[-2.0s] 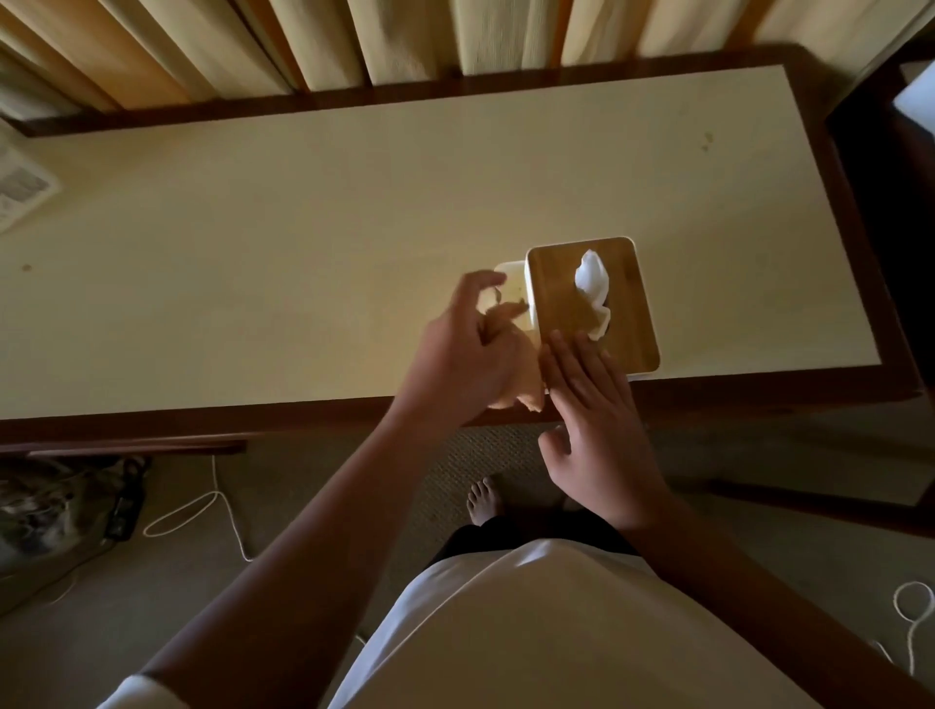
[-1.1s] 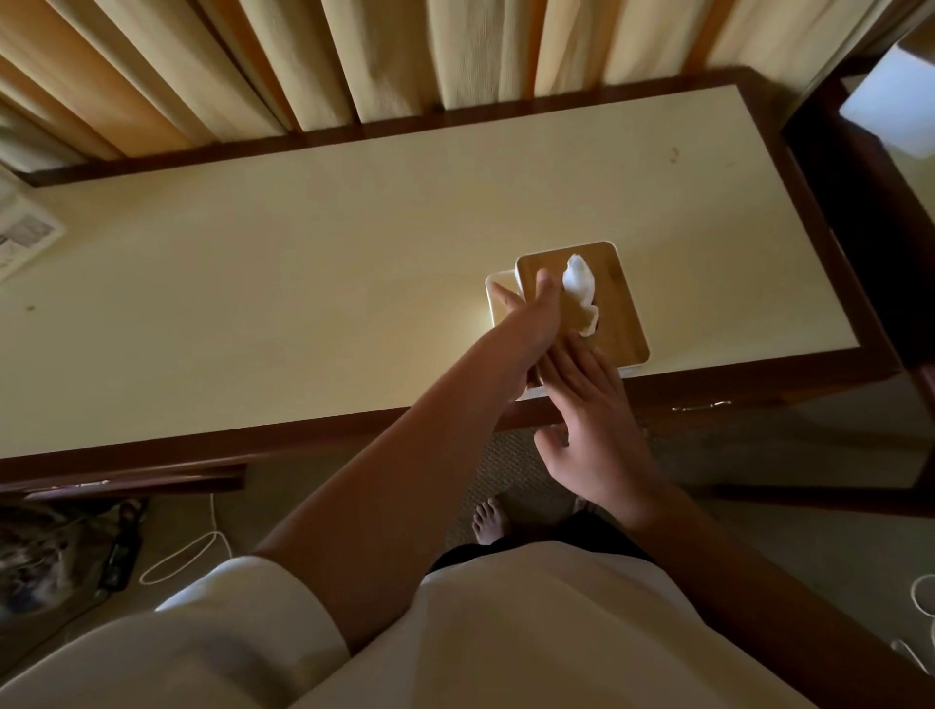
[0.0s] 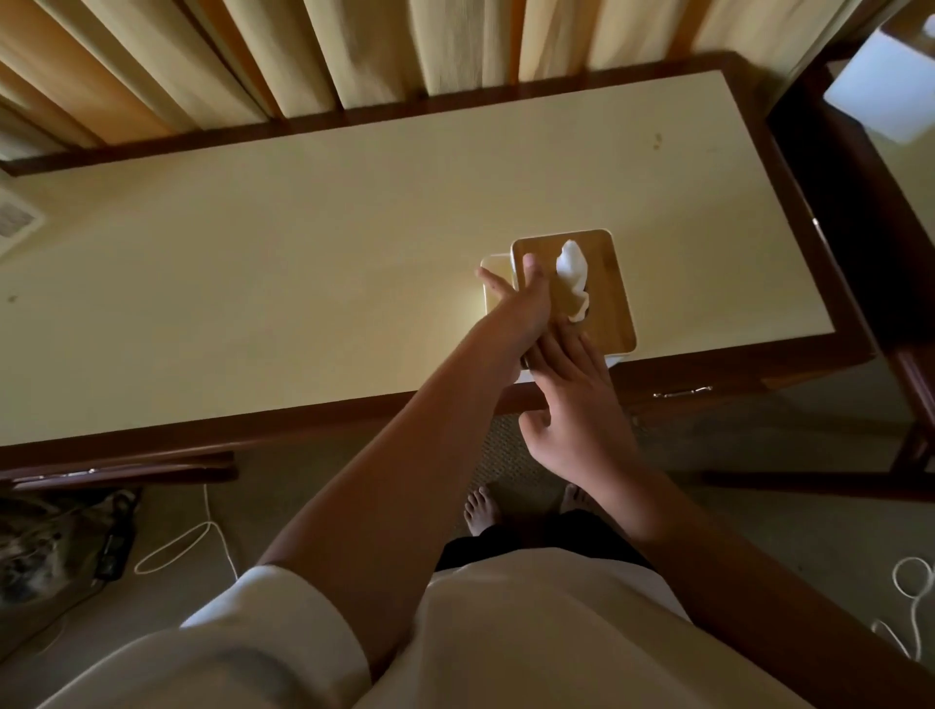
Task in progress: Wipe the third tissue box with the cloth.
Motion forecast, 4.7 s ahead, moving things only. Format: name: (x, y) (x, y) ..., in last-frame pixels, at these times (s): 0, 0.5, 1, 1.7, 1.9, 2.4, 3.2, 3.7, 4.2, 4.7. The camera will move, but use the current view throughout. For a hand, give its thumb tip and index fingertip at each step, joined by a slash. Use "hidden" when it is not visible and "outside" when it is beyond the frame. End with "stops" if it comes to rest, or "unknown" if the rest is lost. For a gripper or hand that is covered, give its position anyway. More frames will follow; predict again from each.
orange cloth: hidden hidden hidden hidden hidden hidden hidden (514, 365) (438, 334) (509, 338)
left hand: (532, 252)/(482, 270) (545, 242)/(489, 261) (545, 254)/(487, 269) (547, 260)/(482, 275) (546, 265)/(477, 274) (551, 262)/(488, 267) (563, 259)/(521, 283) (546, 285)/(507, 275) (448, 336)/(429, 285) (500, 335)/(497, 312)

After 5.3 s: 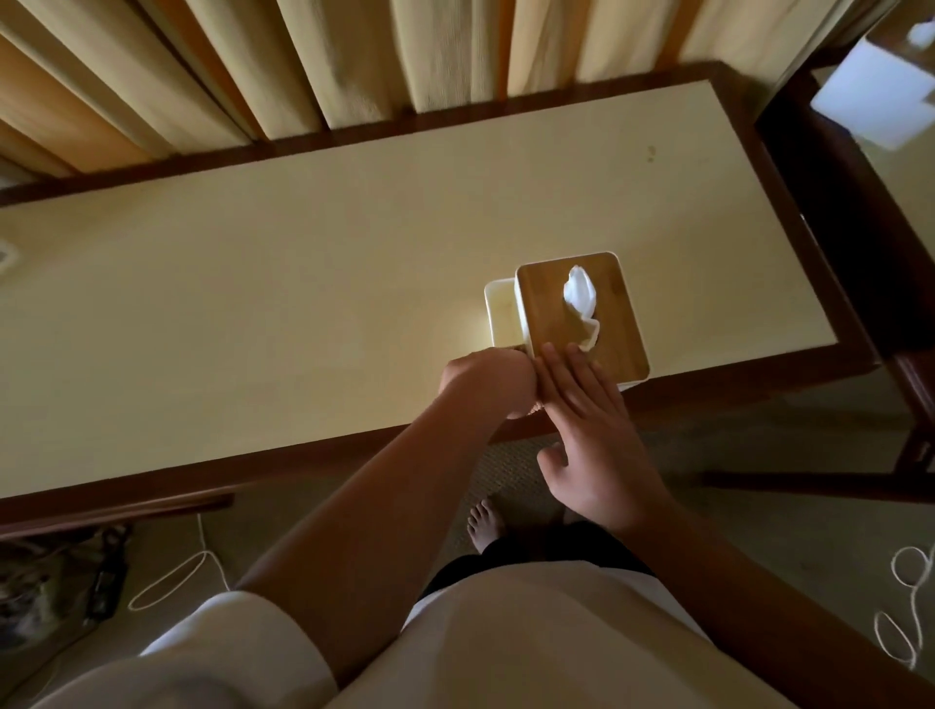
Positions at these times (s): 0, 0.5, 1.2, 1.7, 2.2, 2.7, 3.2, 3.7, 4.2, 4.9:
orange cloth: (516, 359) (513, 352) (514, 352) (515, 367) (515, 381) (516, 395) (484, 341) (508, 354) (519, 362) (524, 351)
left hand: (511, 398)/(513, 392) (512, 396)/(508, 392) (518, 385)/(518, 377) (515, 392)/(513, 395) (510, 397)/(508, 392) (515, 401)/(495, 391) (450, 333)/(476, 325) (509, 373)/(502, 322) (526, 371)/(511, 373) (520, 389)/(514, 387)

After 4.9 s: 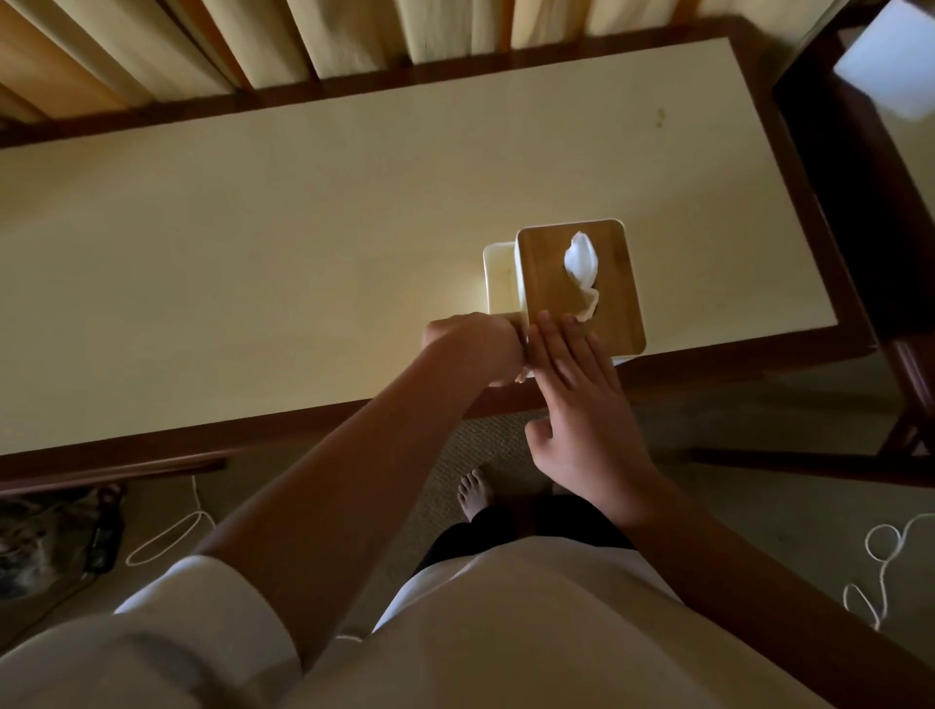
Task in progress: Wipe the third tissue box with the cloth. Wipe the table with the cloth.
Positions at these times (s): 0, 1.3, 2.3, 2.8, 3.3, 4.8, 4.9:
white tissue box with wooden lid: (571, 295) (572, 298) (574, 298) (574, 297) (571, 297) (483, 302) (474, 307)
orange cloth: (517, 325) (454, 353) (506, 264) (507, 286) (509, 313) (428, 340) (429, 340)
left hand: (511, 363)/(505, 361) (462, 301)/(464, 323) (502, 299)/(496, 298) (492, 300)/(494, 309) (514, 331)/(505, 331) (454, 336)/(452, 330) (452, 333)/(446, 329)
right hand: (543, 415)/(540, 327) (545, 417)/(542, 327) (541, 416)/(543, 328) (539, 413)/(545, 328) (538, 414)/(543, 329) (540, 379)/(500, 339) (546, 370)/(497, 326)

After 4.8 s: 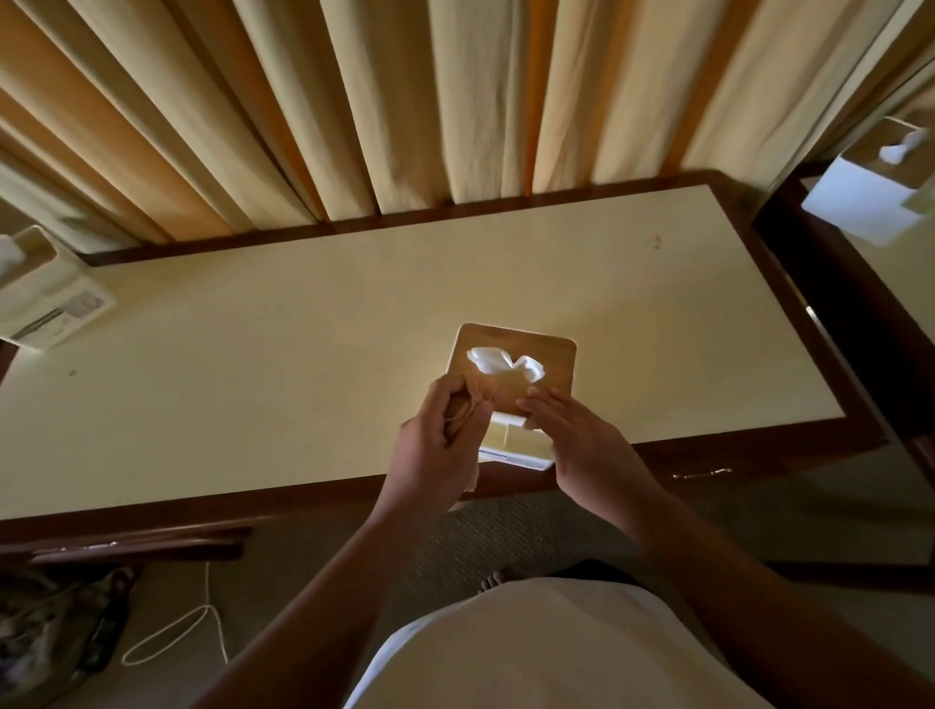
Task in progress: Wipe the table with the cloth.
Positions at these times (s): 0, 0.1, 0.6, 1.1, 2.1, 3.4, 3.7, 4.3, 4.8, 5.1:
orange cloth: (465, 409) (465, 410) (538, 428) (697, 381) (859, 335) (708, 335) (694, 364) (683, 344) (670, 338) (662, 327)
left hand: (486, 407)/(484, 402) (485, 405)/(479, 401) (539, 375)/(560, 394) (671, 345)/(675, 351) (857, 279)/(848, 268) (627, 378)/(633, 376) (609, 412)/(618, 412) (607, 312)/(607, 313) (711, 336)/(721, 336) (700, 297)/(717, 315)
right hand: (561, 456)/(525, 416) (567, 447)/(522, 405) (564, 398)/(554, 376) (734, 373)/(742, 371) (909, 251)/(870, 268) (804, 381)/(778, 380) (779, 405)/(772, 404) (758, 309)/(753, 313) (741, 350)/(749, 357) (720, 318)/(718, 317)

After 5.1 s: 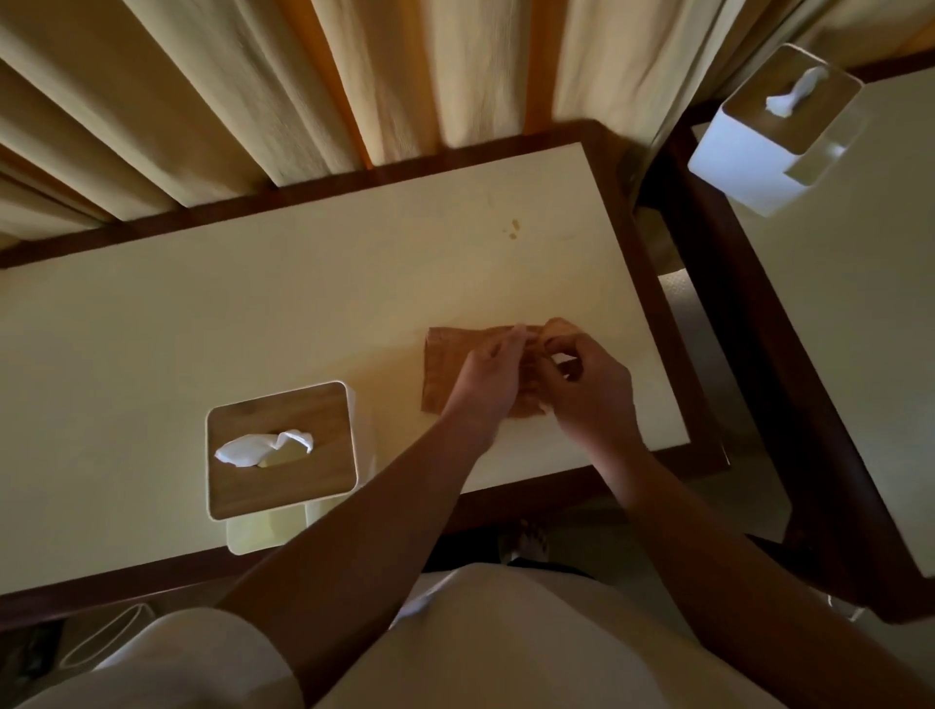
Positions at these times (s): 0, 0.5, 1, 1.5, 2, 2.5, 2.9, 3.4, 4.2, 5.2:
orange cloth: (482, 365) (468, 370) (459, 364) (462, 286) (496, 236) (511, 232) (527, 240) (540, 210) (535, 224) (557, 198)
left hand: (523, 328)/(547, 344) (435, 364)/(445, 358) (494, 391)/(487, 350) (500, 313)/(487, 279) (524, 262)/(523, 225) (531, 264)/(542, 230) (542, 280)/(558, 245) (561, 239)/(569, 201) (551, 258)/(565, 224) (570, 230)/(584, 197)
right hand: (544, 353)/(544, 350) (483, 364)/(482, 367) (527, 413)/(529, 368) (526, 336)/(543, 300) (553, 291)/(577, 257) stops

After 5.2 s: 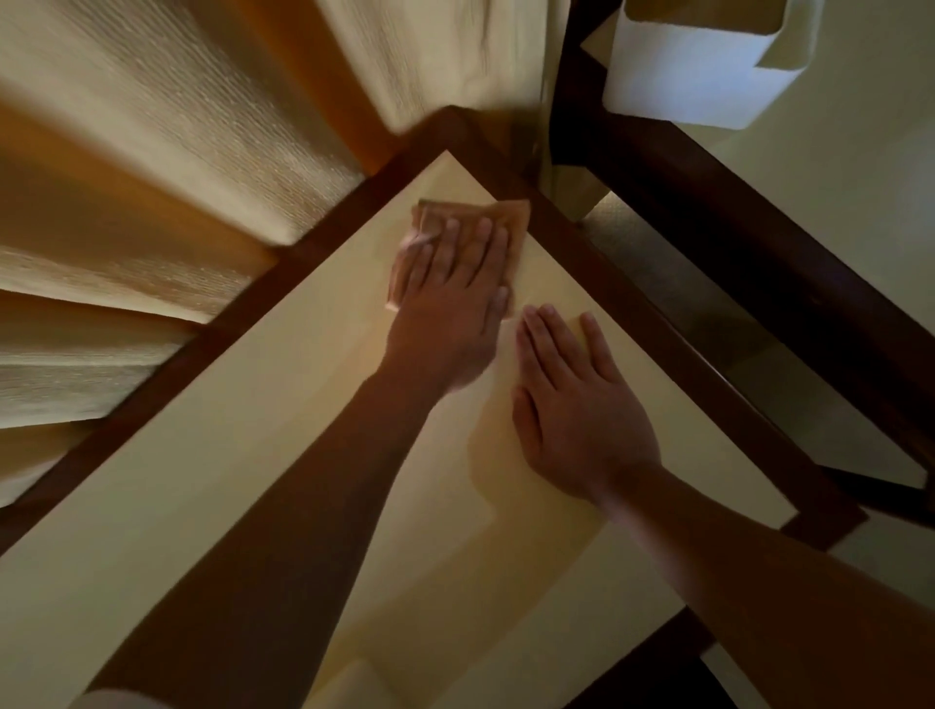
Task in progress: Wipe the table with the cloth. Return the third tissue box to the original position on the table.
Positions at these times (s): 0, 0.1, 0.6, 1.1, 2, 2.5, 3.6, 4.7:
white tissue box with wooden lid: (355, 687) (355, 687) (355, 687) (355, 687) (355, 687) (355, 687) outside (454, 352)
orange cloth: (459, 253) (422, 227) (426, 288) (432, 427) (505, 653) outside outside outside
left hand: (498, 290)/(493, 229) (463, 252)/(449, 195) (477, 309)/(449, 255) (493, 429)/(449, 379) (516, 697)/(475, 625) outside/(501, 697) outside (346, 443)/(337, 406)
right hand: (521, 385)/(529, 321) (521, 384)/(529, 319) (522, 381)/(530, 316) (524, 397)/(520, 340) (611, 689)/(569, 638) outside/(594, 681) outside (481, 498)/(491, 410)

